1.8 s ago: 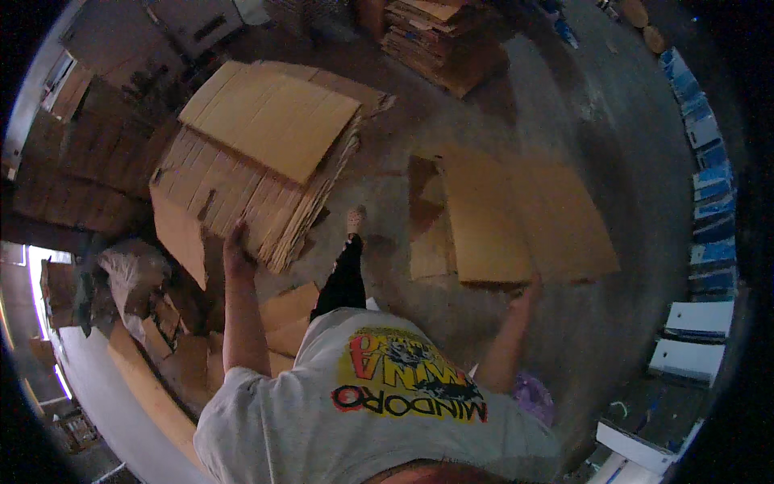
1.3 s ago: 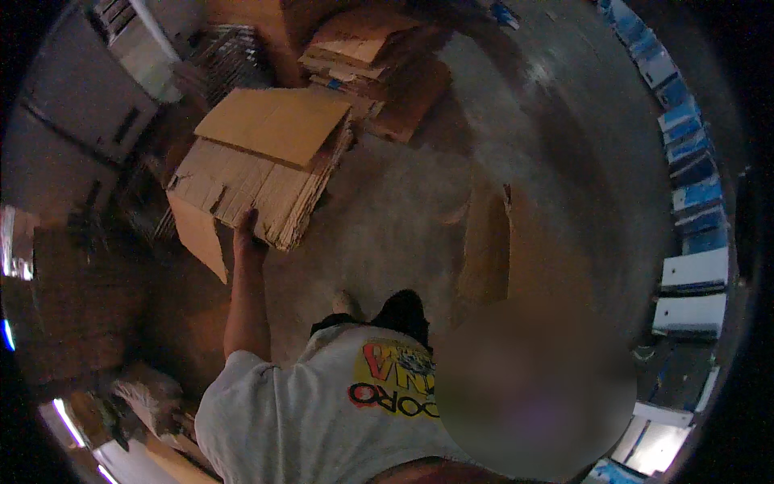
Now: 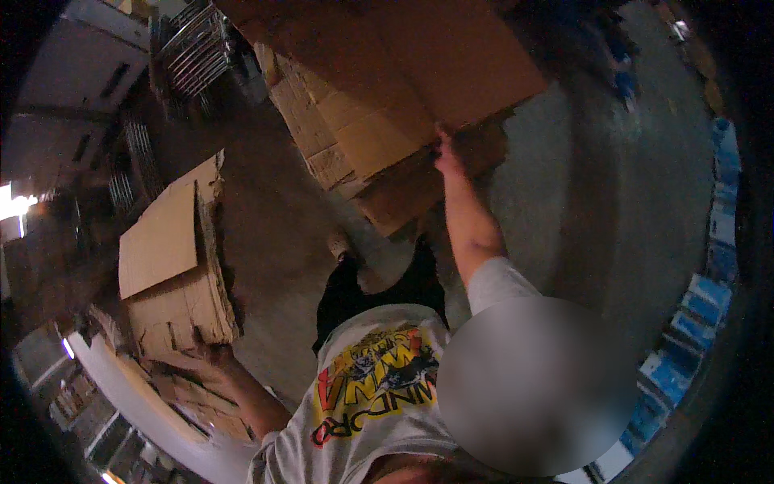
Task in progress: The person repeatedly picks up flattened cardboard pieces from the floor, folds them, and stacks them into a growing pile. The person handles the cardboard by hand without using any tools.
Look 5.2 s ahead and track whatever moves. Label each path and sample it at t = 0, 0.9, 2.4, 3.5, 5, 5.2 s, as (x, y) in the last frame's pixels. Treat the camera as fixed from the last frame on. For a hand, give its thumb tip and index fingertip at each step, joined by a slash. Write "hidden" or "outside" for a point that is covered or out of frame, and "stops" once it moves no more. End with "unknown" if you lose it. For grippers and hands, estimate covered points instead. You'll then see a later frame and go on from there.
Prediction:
thick bundle of flattened cardboard: (175, 272) (359, 78) hidden hidden hidden hidden
long cardboard with black characters and handling symbols: hidden hidden (192, 401) (192, 401) (192, 401) (204, 415)
plain folded cardboard sheet: hidden hidden (188, 376) (188, 376) (197, 378) (198, 390)
left hand: (195, 343)/(194, 326) (308, 94)/(310, 98) (250, 373)/(253, 375) (192, 406)/(196, 405) (205, 395)/(206, 396) (199, 404)/(200, 405)
right hand: (439, 126)/(442, 131) (472, 189)/(472, 192) (250, 231)/(252, 224) (165, 357)/(165, 351) (183, 367)/(184, 363) (178, 379)/(180, 377)

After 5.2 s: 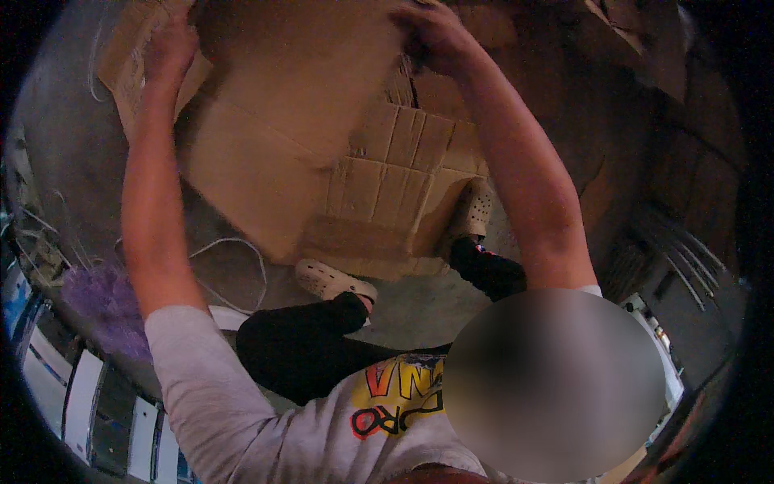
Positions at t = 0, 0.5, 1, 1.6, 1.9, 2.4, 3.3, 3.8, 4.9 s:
long cardboard with black characters and handling symbols: (139, 60) (277, 55) (294, 74) outside outside (473, 480) (483, 473) (509, 454) (503, 398)
plain folded cardboard sheet: (290, 121) hidden hidden hidden hidden hidden (435, 450) (434, 452) (447, 455)
left hand: (197, 26)/(191, 24) (341, 138)/(334, 125) (306, 226)/(290, 174) outside/(540, 473) outside (438, 477)/(448, 469) (497, 480)/(501, 481) (518, 459)/(525, 460) (510, 399)/(519, 391)
right hand: (393, 29)/(388, 31) (338, 89)/(328, 93) (377, 107)/(385, 95) outside/(542, 468) outside/(507, 473) outside/(460, 475) (419, 457)/(417, 453) (417, 460)/(415, 456) (432, 467)/(430, 464)

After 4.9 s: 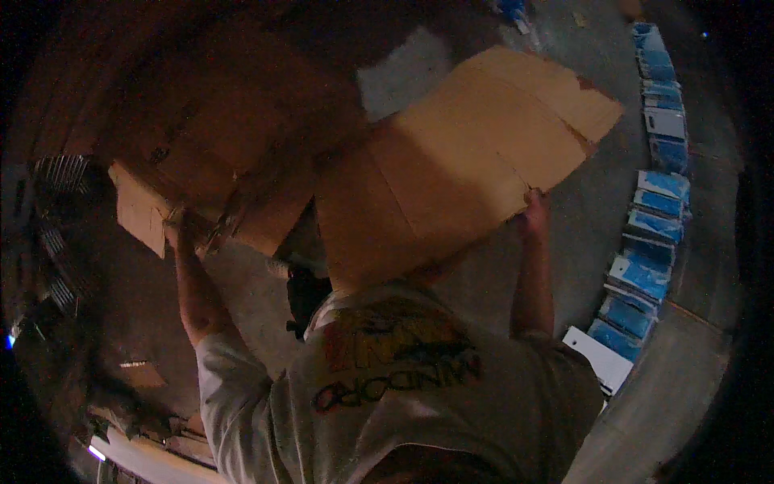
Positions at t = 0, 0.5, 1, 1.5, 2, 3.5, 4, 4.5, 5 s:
long cardboard with black characters and handling symbols: (224, 133) (128, 185) stops
plain folded cardboard sheet: (460, 163) (509, 249) (235, 278) (182, 331) (173, 196) (161, 143) (145, 148) (135, 163) (47, 212)
cardboard sheet with cartoon chef print: hidden hidden (328, 55) (125, 176) (368, 8) outside outside outside outside
left hand: (187, 208)/(169, 212) (298, 208)/(312, 192) (198, 196)/(195, 182) (162, 239)/(160, 234) (154, 248)/(151, 243) (117, 181)/(105, 175) (163, 232)/(173, 218) (230, 211)/(233, 215) (57, 274)/(59, 269)
right hand: (530, 189)/(526, 182) (606, 208)/(610, 185) (487, 37)/outside (322, 152)/(300, 114) outside unknown

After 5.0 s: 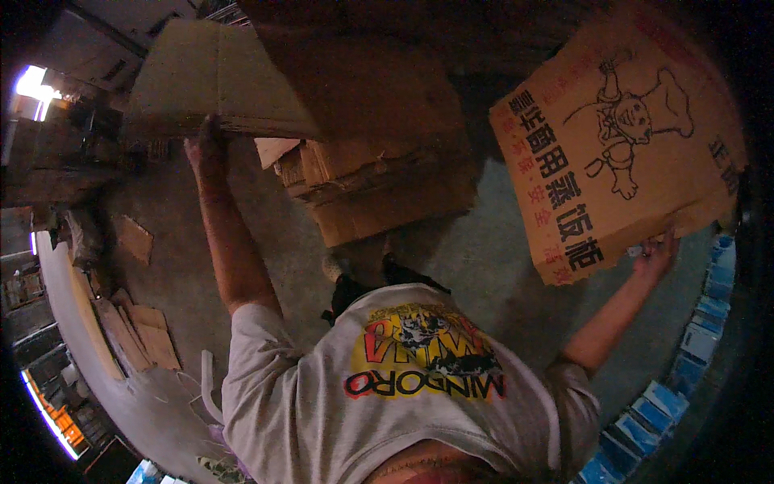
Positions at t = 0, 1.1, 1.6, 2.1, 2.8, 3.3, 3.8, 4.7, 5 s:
plain folded cardboard sheet: (284, 85) (377, 88) (370, 84) (341, 75) (338, 22) (338, 22) hidden hidden hidden
cardboard sheet with cartoon chef print: (617, 145) (600, 117) (589, 133) (530, 110) (322, 86) (311, 116) (371, 93) (340, 81) (340, 81)
left hand: (212, 118)/(212, 117) (388, 156)/(391, 142) (326, 104)/(312, 102) (333, 144)/(301, 140) (320, 149)/(306, 128) (222, 146)/(213, 139) (355, 136)/(352, 114) (359, 216)/(345, 190) (301, 326)/(295, 322)
right hand: (668, 230)/(671, 228) (646, 178)/(647, 175) (660, 217)/(661, 214) (627, 191)/(631, 188) (512, 205)/(498, 182) (444, 173)/(431, 159) (405, 162)/(407, 157) (445, 186)/(446, 182) (380, 223)/(384, 217)

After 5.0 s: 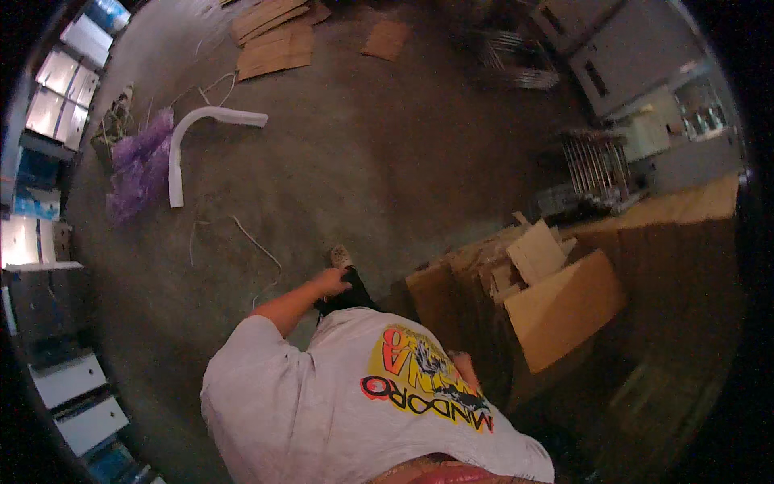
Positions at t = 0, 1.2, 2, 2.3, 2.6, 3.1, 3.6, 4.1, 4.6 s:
creased flattened box with flaps: (276, 51) (276, 51) (279, 63) (282, 56) (281, 49) (278, 58) (283, 21) outside outside
small rectangular cardboard piece: (386, 40) (386, 40) (386, 40) (391, 38) (389, 38) (385, 38) outside outside outside
left hand: (351, 290)/(348, 275) (242, 100)/(244, 106) (265, 78)/(262, 93) (266, 72)/(266, 82) (263, 66)/(259, 69) (253, 71)/(252, 77) (259, 32)/(260, 37) outside outside
right hand: (450, 352)/(453, 351) (317, 35)/(324, 40) (378, 58)/(379, 66) (383, 64)/(386, 69) (380, 65)/(384, 69) (380, 56)/(381, 60) (360, 13)/(359, 15) (302, 2)/(313, 7) (256, 32)/(269, 40)

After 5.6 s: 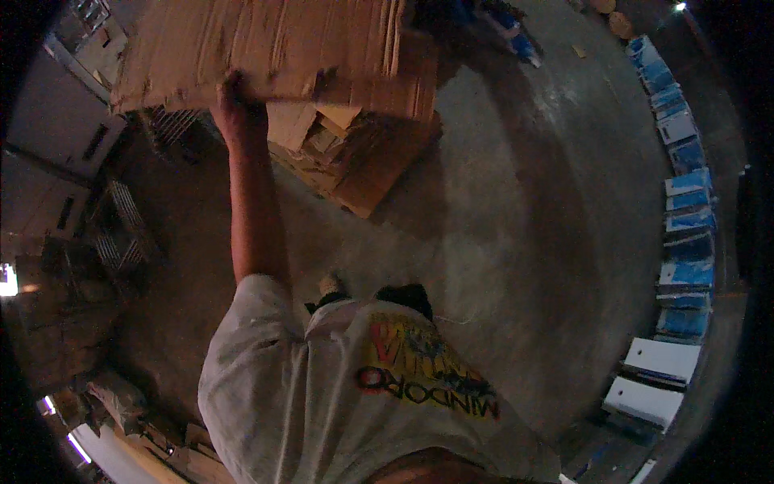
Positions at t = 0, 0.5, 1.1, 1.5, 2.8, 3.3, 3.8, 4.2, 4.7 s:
creased flattened box with flaps: (363, 94) (369, 62) (347, 105) (325, 103) hidden hidden hidden hidden hidden
small rectangular cardboard piece: (266, 42) (319, 46) (317, 82) (296, 78) hidden hidden hidden hidden hidden
left hand: (251, 89)/(237, 73) (341, 66)/(327, 69) (351, 110)/(341, 112) (382, 170)/(374, 179) (330, 393)/(337, 394) (278, 447)/(286, 446) (245, 481)/(251, 480) (245, 474)/(256, 475) (256, 471)/(270, 474)
right hand: (454, 341)/(458, 338) (532, 218)/(534, 217) (513, 157)/(513, 159) (459, 98)/(461, 102) (214, 299)/(210, 292) (179, 405)/(179, 396) (177, 434)/(177, 426) (184, 440)/(184, 432) (181, 428)/(179, 422)

